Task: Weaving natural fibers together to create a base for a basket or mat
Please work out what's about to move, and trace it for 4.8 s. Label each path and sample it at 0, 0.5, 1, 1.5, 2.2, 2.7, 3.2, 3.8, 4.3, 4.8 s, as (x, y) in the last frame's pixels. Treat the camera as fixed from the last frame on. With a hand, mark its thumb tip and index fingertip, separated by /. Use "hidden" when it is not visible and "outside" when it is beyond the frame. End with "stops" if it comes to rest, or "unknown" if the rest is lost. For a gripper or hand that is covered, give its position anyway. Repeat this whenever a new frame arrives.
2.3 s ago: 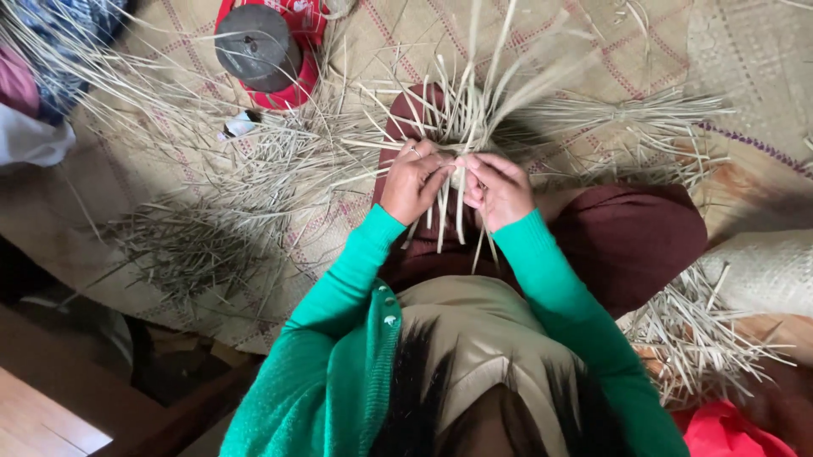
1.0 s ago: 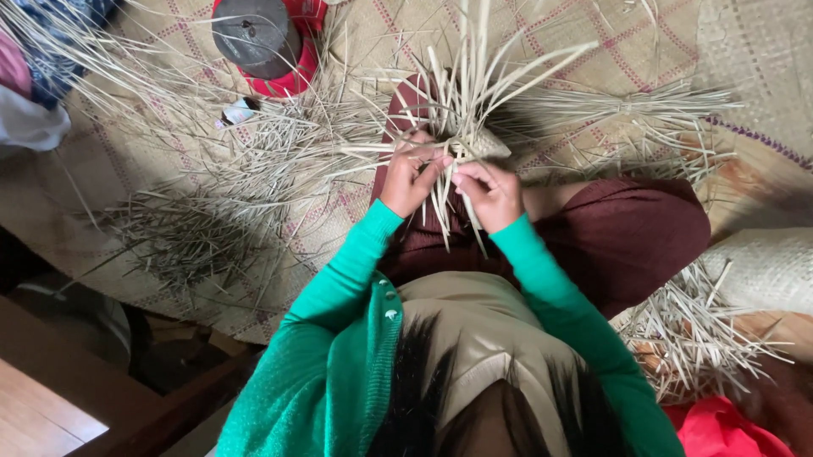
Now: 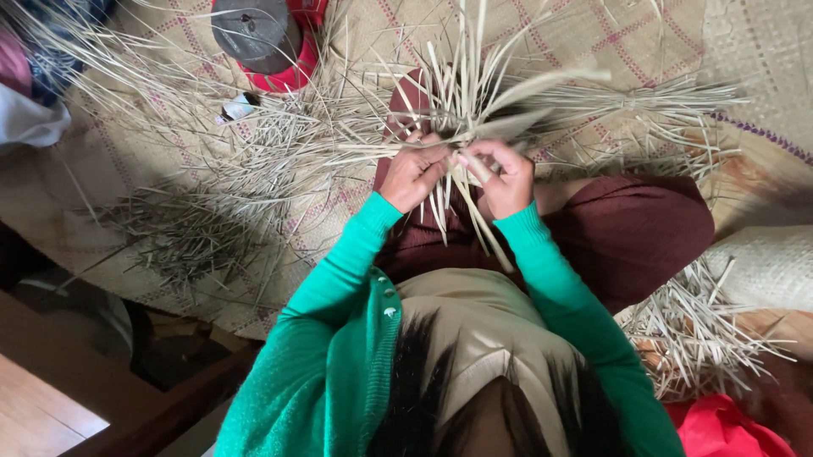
small partly woven straw basket: (467, 155) (475, 145) (468, 154) (466, 160) (469, 154) (461, 156) (449, 154) stops
left hand: (450, 161)/(455, 167) (452, 154)/(450, 159) (454, 160)/(448, 159) (458, 159)/(455, 166) (450, 161)/(444, 167) (450, 165)/(452, 158) (446, 143)/(432, 151) (416, 173)/(413, 150) (419, 163)/(414, 161) (426, 166)/(429, 167)
right hand: (460, 161)/(464, 153) (459, 179)/(465, 176) (471, 162)/(466, 153) (471, 157)/(468, 148) (465, 160)/(463, 153) (454, 161)/(450, 149) stops

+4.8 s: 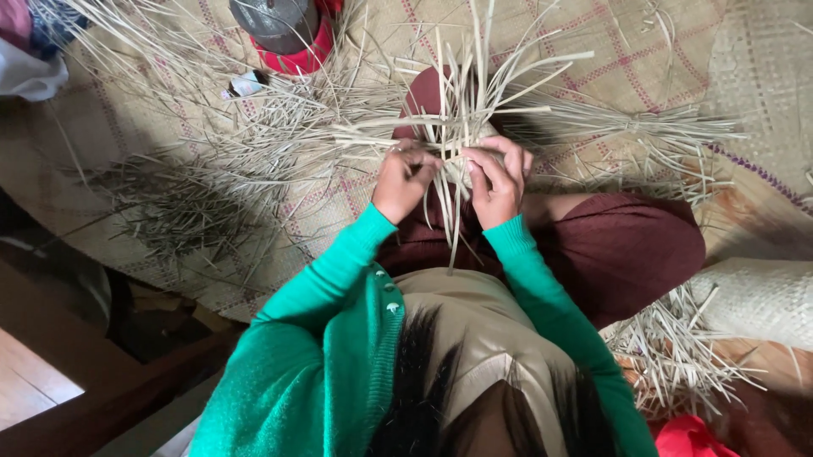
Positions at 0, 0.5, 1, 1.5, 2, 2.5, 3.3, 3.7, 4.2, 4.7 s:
small partly woven straw basket: (462, 155) (473, 158) (520, 128) (545, 9) outside (501, 118) (485, 106) (488, 109) (487, 115) (483, 119)
left hand: (437, 165)/(440, 166) (432, 167)/(432, 168) (476, 146)/(472, 153) (499, 16)/(488, 28) outside (476, 111)/(469, 114) (456, 125)/(462, 124) (455, 132)/(461, 132) (452, 129)/(456, 130) (458, 137)/(456, 138)
right hand: (468, 161)/(460, 151) (472, 178)/(499, 149) (525, 134)/(544, 118) (559, 55)/(554, 32) (550, 41)/(534, 21) (573, 98)/(582, 84) (465, 140)/(465, 138) (461, 148)/(457, 148) (457, 154)/(468, 151) (477, 132)/(470, 135)

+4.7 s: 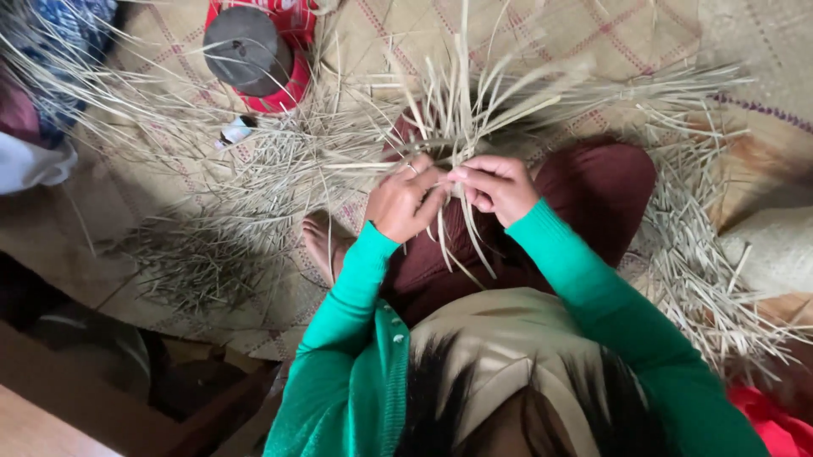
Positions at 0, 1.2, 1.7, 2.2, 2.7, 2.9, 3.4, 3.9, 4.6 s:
small partly woven straw basket: (465, 160) (454, 171) (453, 173) (459, 184) stops
left hand: (442, 185)/(440, 184) (434, 183)/(430, 185) (440, 182)/(433, 177) (445, 183)/(442, 186) (442, 179)/(438, 188) (448, 182)/(439, 190) (446, 183)/(446, 182) (442, 176)/(438, 183) (443, 172)/(432, 167)
right hand: (461, 171)/(455, 174) (454, 187)/(445, 164) (447, 179)/(443, 179) (449, 181)/(461, 175) (453, 184)/(443, 185) (457, 168)/(449, 168) (450, 174)/(457, 166) (449, 186)/(447, 189) (454, 179)/(455, 175)

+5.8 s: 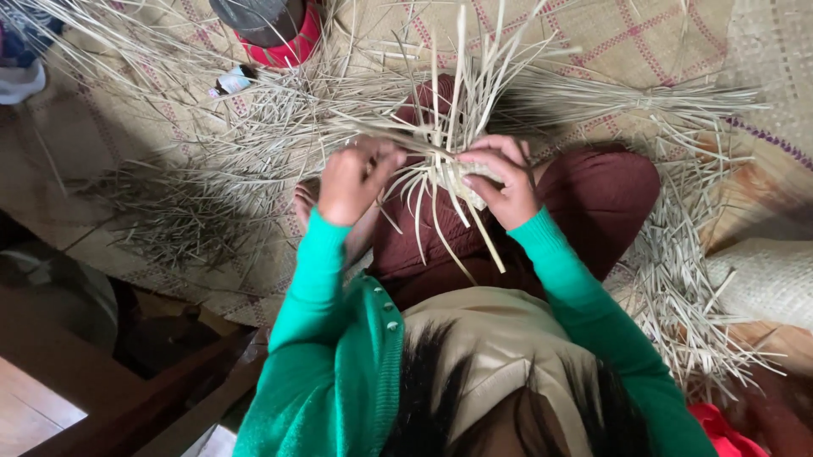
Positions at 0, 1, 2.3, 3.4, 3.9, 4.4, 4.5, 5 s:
left hand: (403, 161)/(398, 156) (425, 162)/(444, 159) (433, 172)/(432, 171) (441, 186)/(448, 185) (440, 181)/(448, 181) (450, 183)/(451, 179) (450, 181)/(455, 178) (448, 173)/(451, 178)
right hand: (461, 176)/(457, 158) (460, 178)/(447, 172) (464, 177)/(452, 174) (445, 179)/(446, 175) (452, 193)/(443, 189) (461, 169)/(463, 162) (462, 172)/(469, 159) (462, 180)/(456, 180)

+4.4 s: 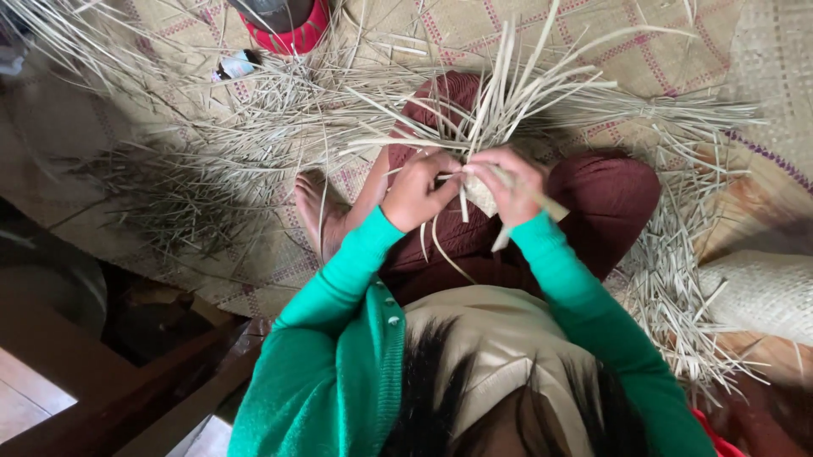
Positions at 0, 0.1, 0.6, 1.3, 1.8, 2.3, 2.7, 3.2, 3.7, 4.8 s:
left hand: (457, 180)/(459, 176) (457, 178)/(463, 175) (455, 170)/(458, 175) (467, 177)/(456, 184) (459, 165)/(453, 172) (469, 180)/(453, 179) (470, 172)/(466, 176) (466, 172)/(452, 175) (467, 165)/(459, 163) (433, 173)/(447, 163)
right hand: (470, 167)/(472, 160) (471, 169)/(478, 157) (469, 177)/(464, 178) (480, 165)/(491, 160) (466, 181)/(462, 183) (480, 165)/(476, 165) (476, 162)/(487, 147) (480, 176)/(468, 170) (479, 178)/(484, 182) (457, 184)/(462, 170)

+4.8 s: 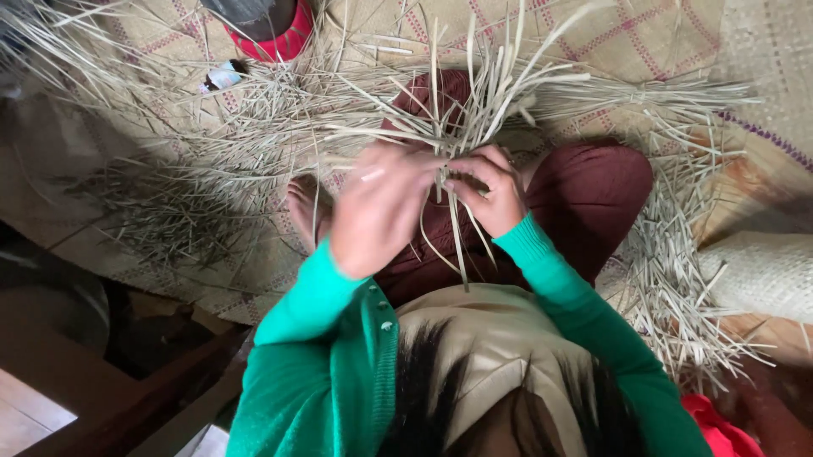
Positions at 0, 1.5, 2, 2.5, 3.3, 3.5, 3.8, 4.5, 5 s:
small partly woven straw basket: (465, 175) (459, 168) (442, 157) (449, 157) (437, 175) (450, 169) (456, 184) (445, 170) (440, 180)
left hand: (412, 175)/(425, 165) (436, 176)/(437, 171) (426, 176)/(430, 165) (412, 179)/(413, 171) (422, 184)/(423, 176) (437, 183)/(433, 174) (442, 175)/(444, 171) (433, 183)/(429, 182) (415, 195)/(419, 190)
right hand: (445, 182)/(448, 168) (451, 182)/(447, 176) (445, 169)/(441, 156) (444, 189)/(437, 179) (443, 188)/(429, 175) (438, 175)/(438, 168) (438, 173)/(450, 162) (449, 173)/(443, 165) (438, 195)/(437, 190)

